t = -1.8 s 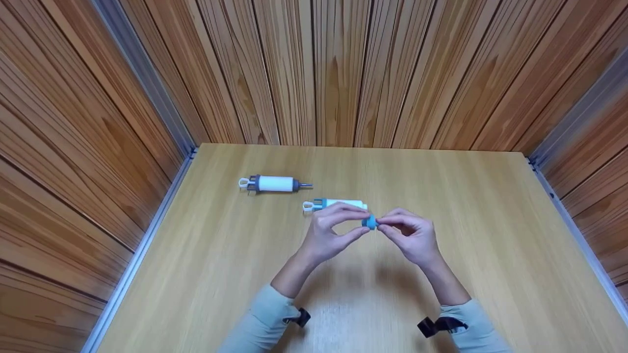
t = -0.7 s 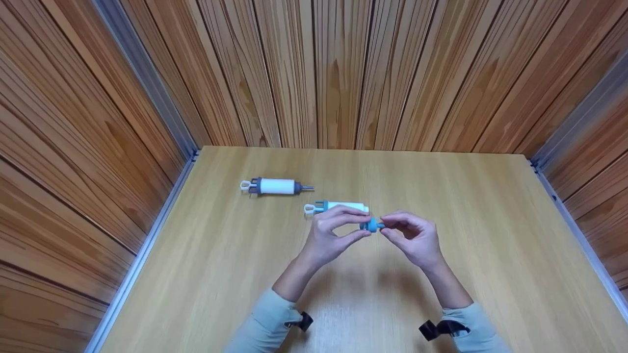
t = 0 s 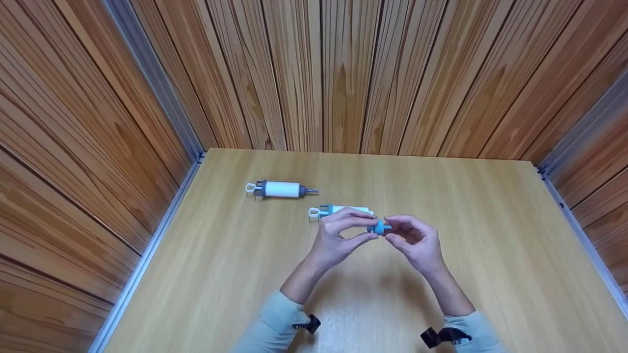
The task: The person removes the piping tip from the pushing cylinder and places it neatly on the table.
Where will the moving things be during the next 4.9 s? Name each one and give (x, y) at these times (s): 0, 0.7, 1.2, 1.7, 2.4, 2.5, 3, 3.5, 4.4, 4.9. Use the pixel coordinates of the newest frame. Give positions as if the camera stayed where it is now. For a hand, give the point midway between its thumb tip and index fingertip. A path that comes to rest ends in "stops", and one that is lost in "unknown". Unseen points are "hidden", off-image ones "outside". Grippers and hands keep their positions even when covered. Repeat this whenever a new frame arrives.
blue piping tip: (381, 227) (382, 231) (379, 229) (379, 228) (380, 228) (380, 229) (386, 229) (397, 225) (409, 216) (415, 209)
blue coupler ring: (380, 227) (382, 230) (387, 226) (389, 226) (407, 226) (411, 227) (427, 230) (440, 228) (451, 219) (454, 216)
left hand: (381, 228) (385, 232) (381, 230) (380, 230) (378, 230) (378, 230) (385, 231) (396, 226) (409, 215) (415, 208)
right hand: (390, 229) (390, 231) (394, 228) (397, 228) (416, 230) (418, 230) (434, 232) (446, 230) (457, 222) (462, 218)

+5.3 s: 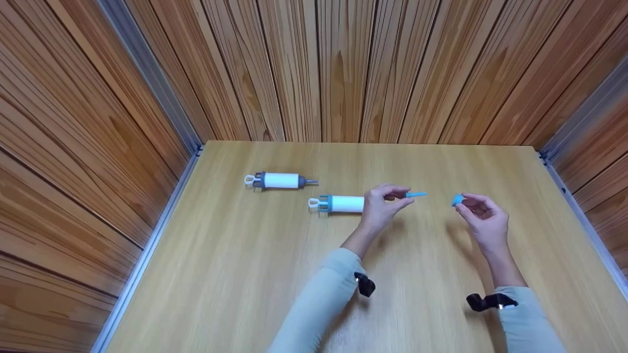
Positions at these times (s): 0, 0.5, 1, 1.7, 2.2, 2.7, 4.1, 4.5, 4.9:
blue piping tip: (416, 195) (417, 197) (419, 205) (419, 210) stops
blue coupler ring: (458, 200) (464, 200) (466, 203) (460, 211) stops
left hand: (416, 194) (417, 197) (421, 204) (418, 209) (418, 208) (417, 209) (422, 204) (425, 197) (419, 190)

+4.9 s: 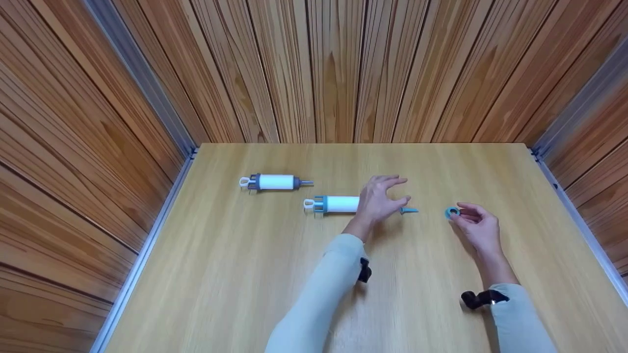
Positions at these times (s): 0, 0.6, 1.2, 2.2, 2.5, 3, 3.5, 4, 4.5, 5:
left hand: (413, 189) (384, 177) (354, 171) (301, 179) (289, 183) (281, 189) (279, 193) stops
right hand: (459, 211) (462, 211) (462, 206) (440, 201) (435, 201) (432, 194) (431, 188) (427, 186) (416, 196) (410, 205)

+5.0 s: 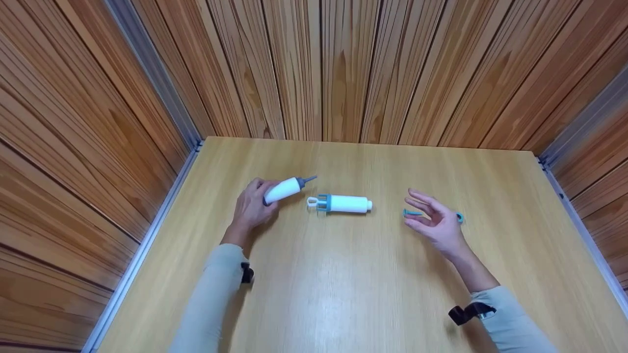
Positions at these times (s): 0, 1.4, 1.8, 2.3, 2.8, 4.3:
white piping cylinder with gray nozzle: (282, 191) (309, 196) (321, 200) (336, 207) (345, 215) (351, 227)
left hand: (283, 193) (312, 196) (324, 202) (337, 210) (348, 217) (357, 230)
right hand: (414, 208) (399, 210) (395, 212) (393, 215) (391, 219) (385, 229)

